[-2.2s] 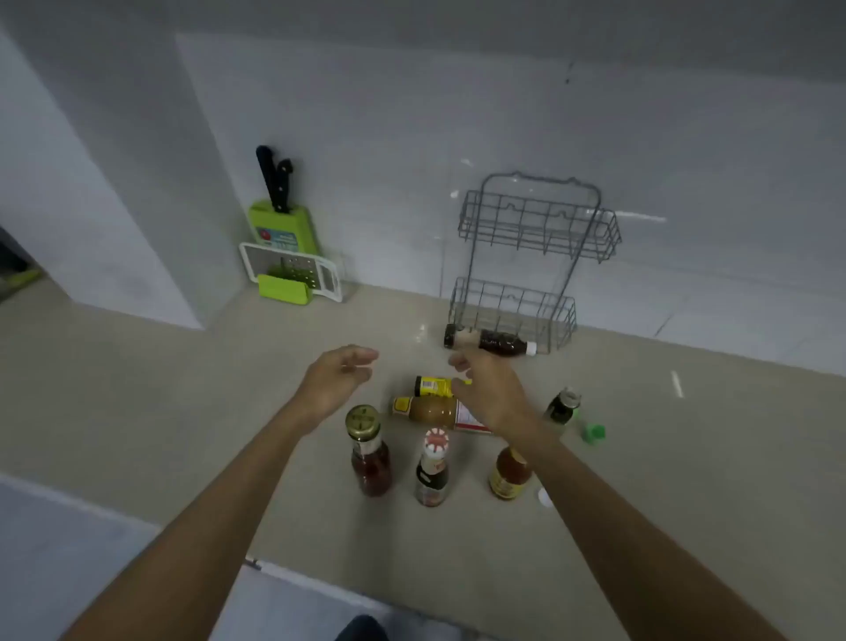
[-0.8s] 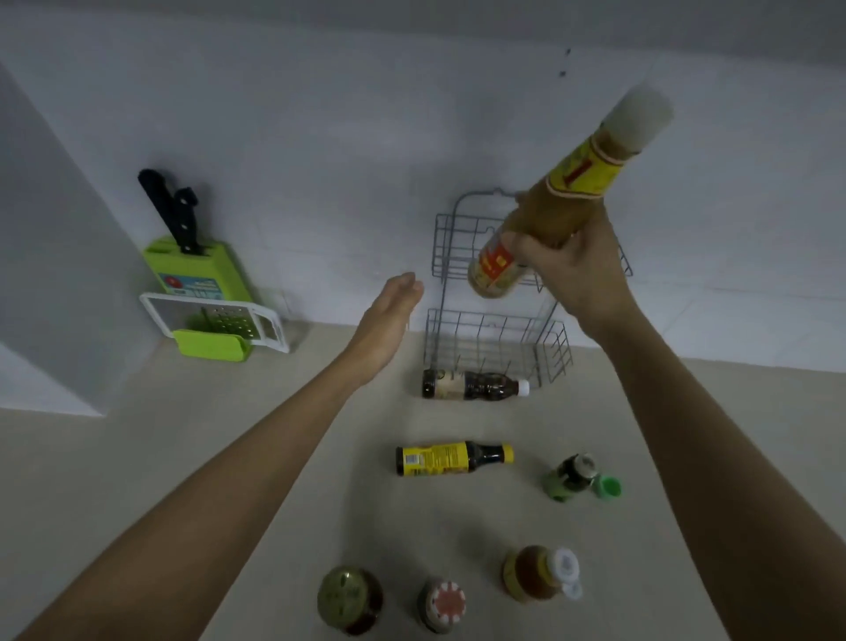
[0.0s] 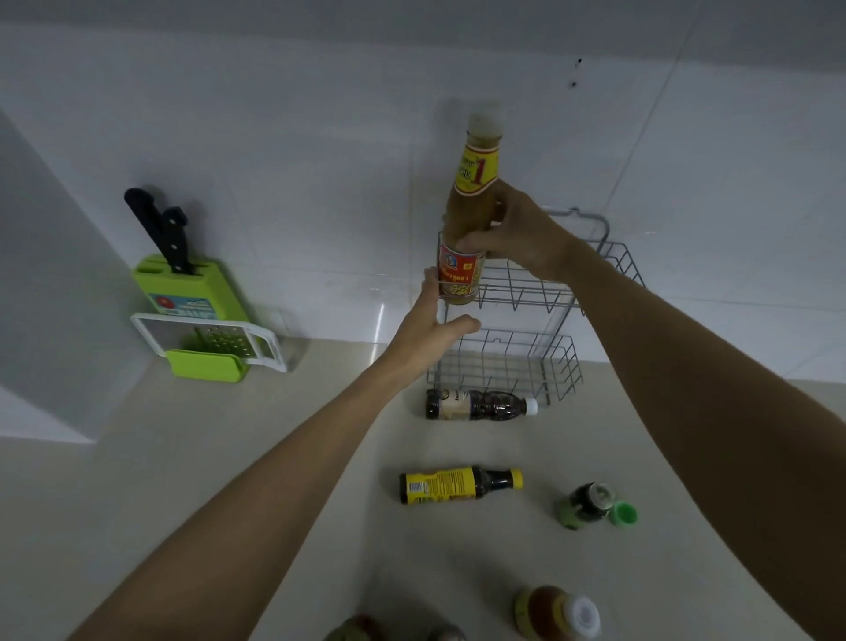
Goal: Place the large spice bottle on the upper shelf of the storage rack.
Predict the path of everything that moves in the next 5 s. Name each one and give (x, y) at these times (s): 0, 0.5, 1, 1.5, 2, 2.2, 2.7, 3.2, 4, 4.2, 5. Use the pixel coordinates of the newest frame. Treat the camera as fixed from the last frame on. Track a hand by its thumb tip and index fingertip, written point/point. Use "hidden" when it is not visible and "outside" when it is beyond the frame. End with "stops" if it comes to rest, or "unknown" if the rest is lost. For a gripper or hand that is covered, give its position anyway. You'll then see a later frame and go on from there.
dark fish sauce bottle with white cap: (478, 406) (478, 406) (474, 405) (487, 408) (527, 305) (567, 223) (515, 233) stops
Maggi bottle with yellow label and cap: (457, 484) (457, 484) (457, 484) (457, 484) (457, 484) (457, 484) (457, 484) (457, 484) (509, 324) (608, 236) (557, 244)
left hand: (480, 317)/(436, 267) (444, 337)/(425, 277) (428, 418)/(431, 378) (460, 444)/(456, 399) (504, 371)/(477, 317) (493, 335)/(446, 252) (479, 314)/(450, 234) (406, 393)/(381, 356) (504, 389)/(472, 335) (506, 348)/(433, 252) (451, 364)/(407, 298)
right hand: (455, 249)/(459, 203) (488, 266)/(513, 230) (505, 432)/(493, 392) (517, 407)/(504, 395) (501, 334)/(521, 297) (540, 242)/(579, 216) (507, 255)/(521, 223) (478, 496)/(465, 443) (486, 341)/(509, 310) (573, 260)/(612, 224) (528, 330)/(547, 290)

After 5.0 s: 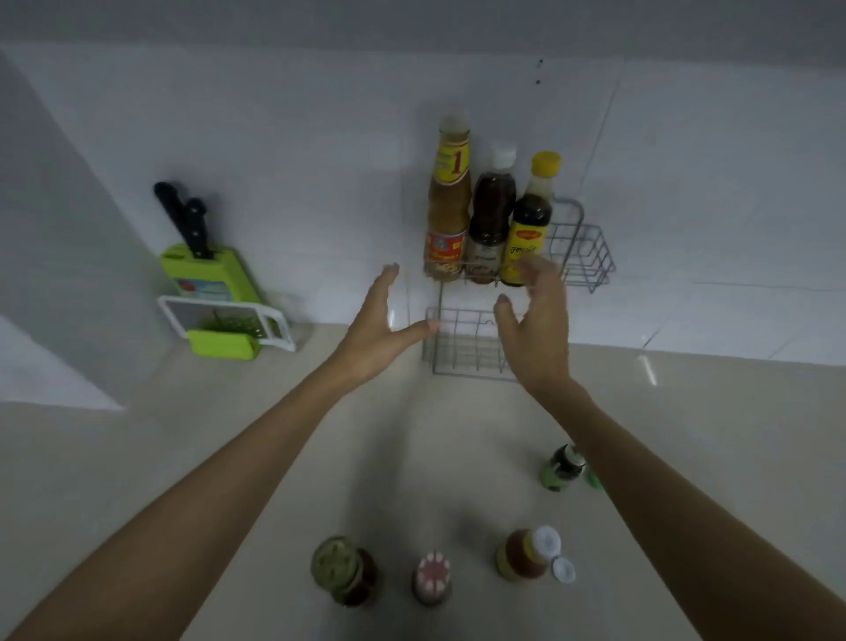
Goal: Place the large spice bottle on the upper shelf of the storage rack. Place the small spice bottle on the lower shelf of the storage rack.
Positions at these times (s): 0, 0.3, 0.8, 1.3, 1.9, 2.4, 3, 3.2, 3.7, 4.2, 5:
red ketchup bottle with gold cap: (346, 572) (346, 572) (341, 569) (374, 510) (386, 477) (422, 383) (474, 340) (469, 325) (447, 321) stops
small dark sauce bottle with red and white cap: (431, 579) (431, 579) (431, 579) (431, 579) (431, 579) (431, 579) (431, 579) (431, 579) (431, 579) (431, 579) (425, 634)
left hand: (435, 323)/(399, 268) (271, 616)/(315, 531) (367, 564)/(363, 553) (398, 511)/(398, 502) (421, 466)/(414, 461) (427, 480)/(437, 419) (441, 403)/(403, 347) (441, 384)/(410, 338) (445, 378)/(435, 340) (429, 388)/(408, 347) outside/(460, 640)
right hand: (502, 293)/(520, 258) (299, 560)/(325, 529) (304, 526)/(321, 477) (339, 454)/(338, 402) (406, 384)/(418, 362) (427, 310)/(429, 307) (444, 359)/(469, 332) (445, 337)/(468, 312) (434, 330)/(450, 310) (453, 343)/(461, 323) (444, 523)/(463, 517)

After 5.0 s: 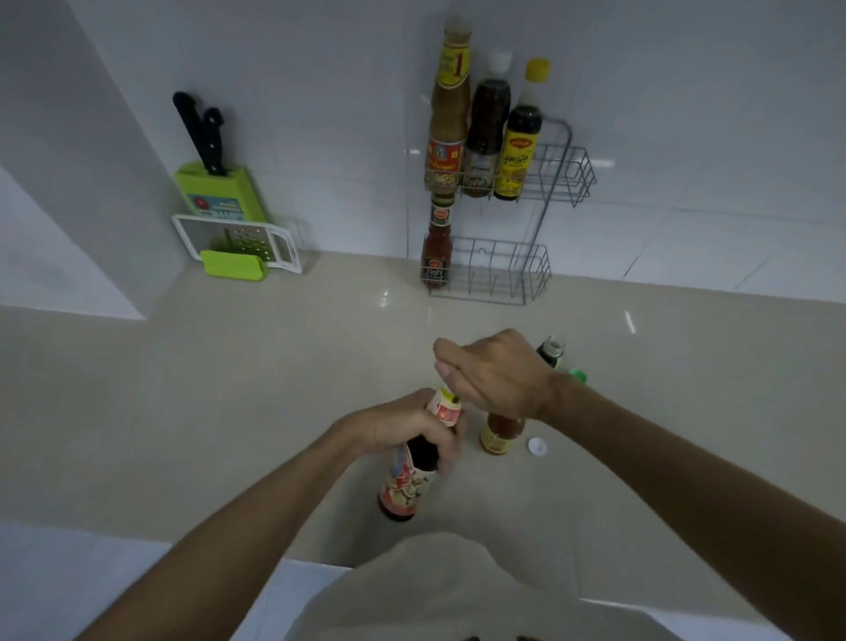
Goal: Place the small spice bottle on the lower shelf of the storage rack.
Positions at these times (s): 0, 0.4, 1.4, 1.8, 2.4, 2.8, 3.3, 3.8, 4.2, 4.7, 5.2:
small dark sauce bottle with red and white cap: (419, 456) (413, 419) (499, 241) (479, 244) (466, 249) stops
orange chili sauce bottle with yellow label: (502, 428) (502, 428) (502, 428) (502, 428) (502, 428) (502, 428) (507, 413) (507, 388) (531, 391) (530, 393) (503, 383)
white bottle cap: (537, 447) (537, 447) (537, 447) (537, 447) (537, 447) (537, 447) (544, 360) (540, 309) (575, 312) stops
left hand: (450, 455)/(447, 450) (447, 427)/(443, 418) (470, 315)/(450, 269) (446, 274)/(424, 229) (446, 280)/(421, 235) (464, 403)/(468, 352) (535, 418)/(520, 401) (526, 394)/(534, 386) (544, 392)/(566, 398) (540, 397)/(566, 398) (520, 386)/(532, 386)
right hand: (437, 351)/(452, 357) (427, 337)/(445, 326) (478, 242)/(492, 236) (460, 246)/(480, 242) (475, 258)/(493, 234) (551, 423)/(531, 401) (552, 363)/(551, 364) (547, 311)/(529, 299) (580, 316)/(553, 301) (574, 318)/(553, 306) (535, 296)/(544, 299)

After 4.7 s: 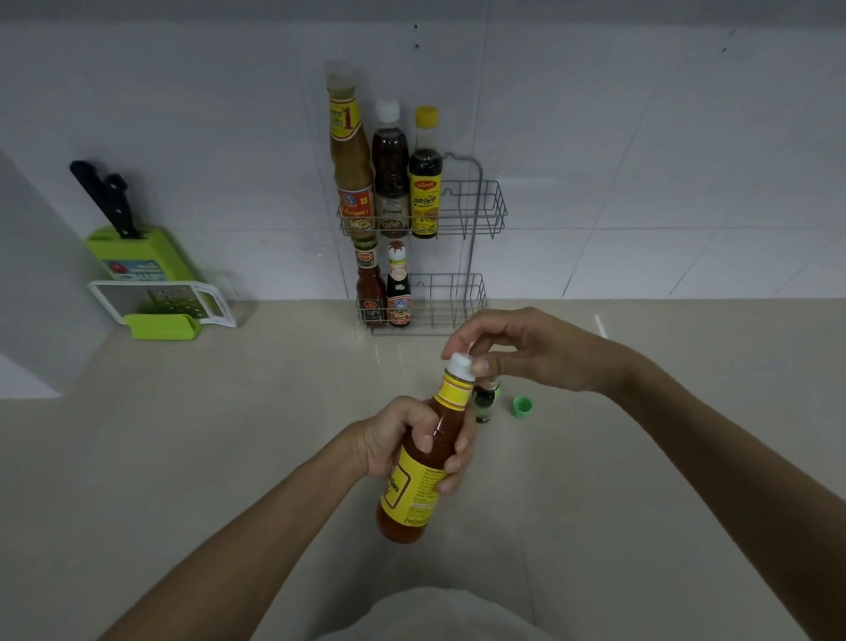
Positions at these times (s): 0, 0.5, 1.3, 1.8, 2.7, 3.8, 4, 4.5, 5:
orange chili sauce bottle with yellow label: (426, 455) (407, 442) (433, 318) (430, 272) (429, 281) stops
white bottle cap: (461, 365) (459, 362) (460, 264) (443, 253) (429, 249) stops
small dark bottle with green label: (484, 400) (484, 400) (484, 400) (484, 400) (484, 400) (473, 379) (473, 377) stops
green bottle cap: (522, 406) (522, 406) (522, 406) (522, 406) (524, 409) (503, 357) (504, 344) (514, 354) (508, 342)
left hand: (442, 455)/(473, 450) (433, 439)/(448, 436) (440, 384)/(426, 350) (387, 311)/(348, 277) (484, 421)/(475, 365) (483, 401)/(491, 377) (485, 398)/(491, 378) (484, 391)/(489, 372) (488, 392)/(495, 367)
right hand: (473, 364)/(452, 354) (433, 345)/(449, 343) (421, 328)/(428, 309) (427, 289)/(437, 273) (520, 428)/(518, 401) (491, 336)/(511, 352) (495, 337)/(492, 329) (501, 365)/(512, 346) (493, 344)/(496, 338)

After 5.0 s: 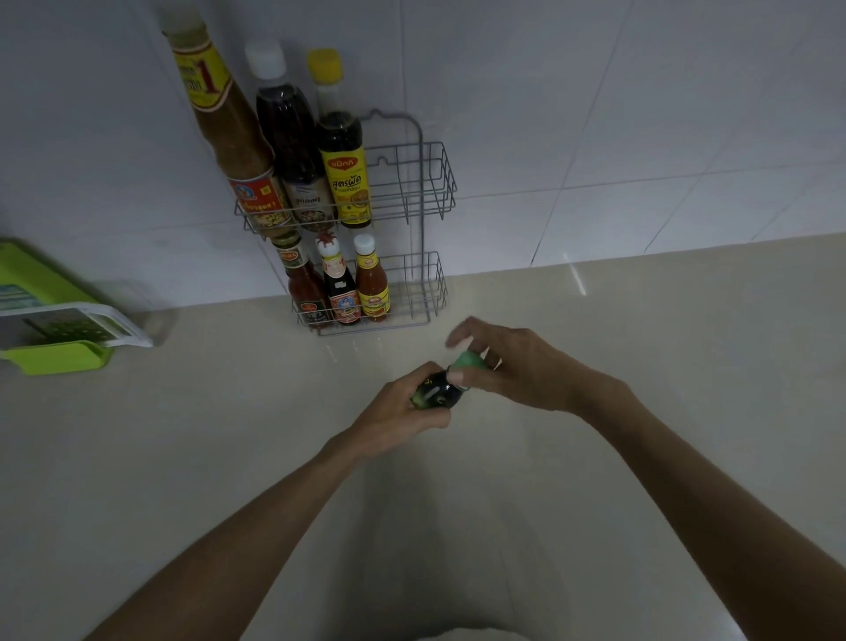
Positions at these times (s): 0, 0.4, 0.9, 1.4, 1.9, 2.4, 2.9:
small dark bottle with green label: (435, 393) (433, 411) (431, 379) (440, 386) (442, 378) (438, 368) (421, 339)
green bottle cap: (469, 362) (464, 373) (459, 360) (462, 353) (465, 345) (468, 338) (437, 301)
left hand: (451, 417)/(458, 385) (444, 443)/(465, 419) (444, 408)/(443, 384) (456, 408)/(448, 379) (454, 397)/(445, 367) (442, 392)/(430, 348) (443, 374)/(418, 348)
right hand: (450, 371)/(455, 355) (446, 366)/(468, 367) (447, 339)/(455, 345) (446, 346)/(463, 334) (473, 404)/(473, 354) (450, 329)/(470, 350) (415, 325)/(430, 308)

